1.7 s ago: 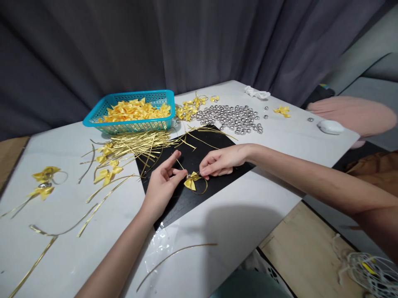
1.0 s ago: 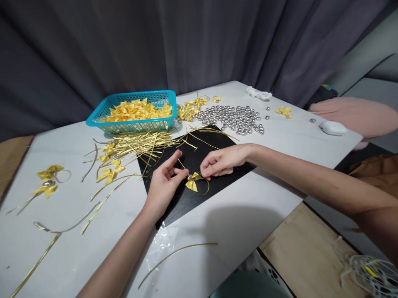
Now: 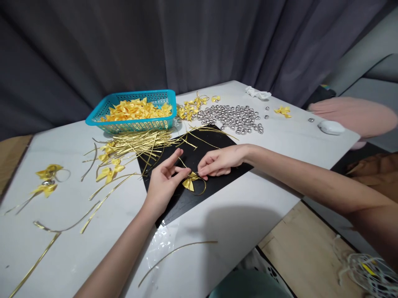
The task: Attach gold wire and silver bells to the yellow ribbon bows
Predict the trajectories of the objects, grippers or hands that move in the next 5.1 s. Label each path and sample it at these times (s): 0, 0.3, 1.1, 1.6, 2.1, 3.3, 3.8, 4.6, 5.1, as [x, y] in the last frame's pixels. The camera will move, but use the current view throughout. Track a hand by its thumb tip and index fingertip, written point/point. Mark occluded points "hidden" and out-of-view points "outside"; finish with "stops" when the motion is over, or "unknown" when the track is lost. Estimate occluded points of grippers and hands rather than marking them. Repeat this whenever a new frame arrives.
yellow ribbon bow with silver bell and gold loop: [190, 180] [190, 180] [191, 180] [189, 180] [192, 176] [187, 171] [190, 180] [194, 176] [195, 181]
short gold cord: [182, 162] [182, 162] [163, 166] [159, 170] stops
left hand: [194, 169]/[183, 147] [194, 168]/[183, 147] [166, 165]/[167, 157] [187, 184]/[190, 179] [185, 180]/[186, 179] [182, 172]/[183, 179] [189, 178]/[189, 183] [191, 180]/[185, 174] [196, 179]/[195, 198]
right hand: [198, 174]/[209, 178] [196, 175]/[207, 179] [217, 159]/[220, 160] [191, 184]/[195, 178] [192, 175]/[196, 173] [199, 165]/[201, 157] [194, 184]/[200, 192] [194, 176]/[201, 174] [195, 181]/[199, 181]

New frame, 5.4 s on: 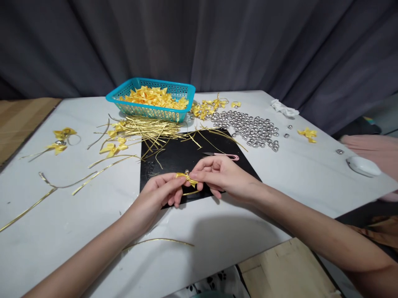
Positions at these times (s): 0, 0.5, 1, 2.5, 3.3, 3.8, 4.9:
yellow ribbon bow with silver bell and gold loop: [187, 178] [187, 180] [186, 175] [187, 173] [191, 178] [190, 174] [194, 194]
left hand: [188, 176]/[190, 188] [188, 176]/[183, 195] [185, 175]/[180, 192] [183, 175]/[184, 185] [182, 174]/[183, 178] [182, 173]/[181, 180] [196, 188]/[190, 187]
right hand: [186, 178]/[191, 181] [185, 177]/[189, 186] [188, 170]/[190, 180] [198, 170]/[194, 167] [186, 182]/[180, 178] [191, 183]/[197, 178] [183, 187]/[184, 172]

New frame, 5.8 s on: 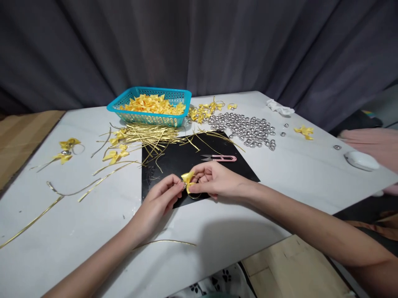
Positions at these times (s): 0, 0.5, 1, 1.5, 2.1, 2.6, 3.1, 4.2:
yellow ribbon bow with silver bell and gold loop: [188, 180] [189, 180] [190, 179] [191, 181] [199, 169] [201, 112] hidden hidden
left hand: [187, 181]/[181, 193] [188, 182]/[184, 195] [187, 182]/[183, 196] [188, 184]/[185, 200] [182, 174]/[184, 193] unknown
right hand: [183, 193]/[185, 185] [183, 183]/[188, 184] [185, 176]/[184, 180] [186, 175]/[186, 181] [195, 161]/[195, 166] [197, 107]/[197, 108] [222, 112]/[222, 117] [196, 173]/[193, 176]

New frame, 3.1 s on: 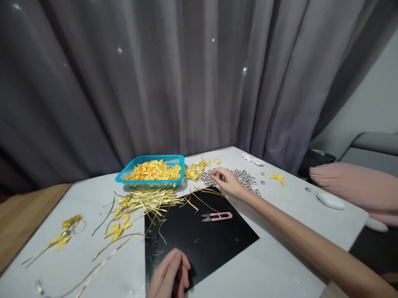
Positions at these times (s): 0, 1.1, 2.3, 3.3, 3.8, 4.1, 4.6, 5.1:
short gold cord: [159, 231] [159, 231] [159, 231] [167, 227] [170, 225] [172, 225] [171, 229] [161, 228]
right hand: [210, 175]/[210, 178] [198, 239]/[195, 242] [198, 237]/[197, 241] [199, 239]/[197, 244] [199, 241]/[196, 242] [198, 242]/[195, 243] [187, 229]/[186, 223] [162, 231]/[163, 231]

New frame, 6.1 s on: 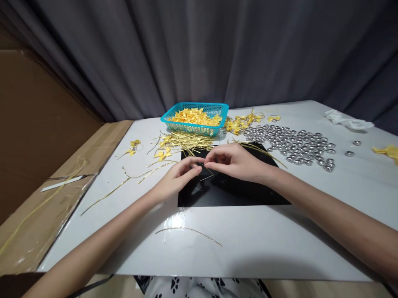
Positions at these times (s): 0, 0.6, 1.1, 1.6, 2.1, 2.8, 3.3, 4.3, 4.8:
short gold cord: [208, 175] [203, 164] [201, 163] [199, 166] [152, 170] hidden hidden hidden hidden
left hand: [203, 168]/[206, 164] [205, 162]/[205, 165] [200, 161]/[202, 162] [194, 176]/[194, 180] [148, 177]/[151, 182] outside/[5, 211] outside [14, 206]/[23, 205] outside
right hand: [206, 165]/[206, 167] [206, 160]/[205, 164] [206, 161]/[206, 165] [206, 158]/[207, 162] [156, 176]/[160, 175] [64, 209]/[56, 212] [36, 206]/[30, 208] [41, 202]/[41, 203] [82, 174]/[84, 173]

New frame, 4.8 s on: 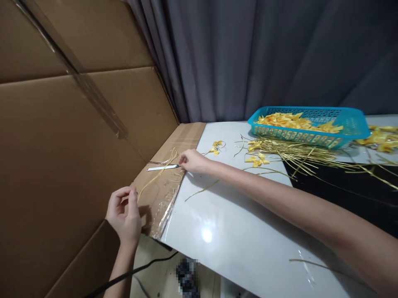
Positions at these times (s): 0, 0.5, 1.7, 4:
long thin gold cord: [157, 175] [161, 173] [178, 154] [265, 112]
right hand: [180, 165]/[181, 165] [181, 152]/[183, 149] [239, 147]/[232, 143] [284, 73]/[258, 94]

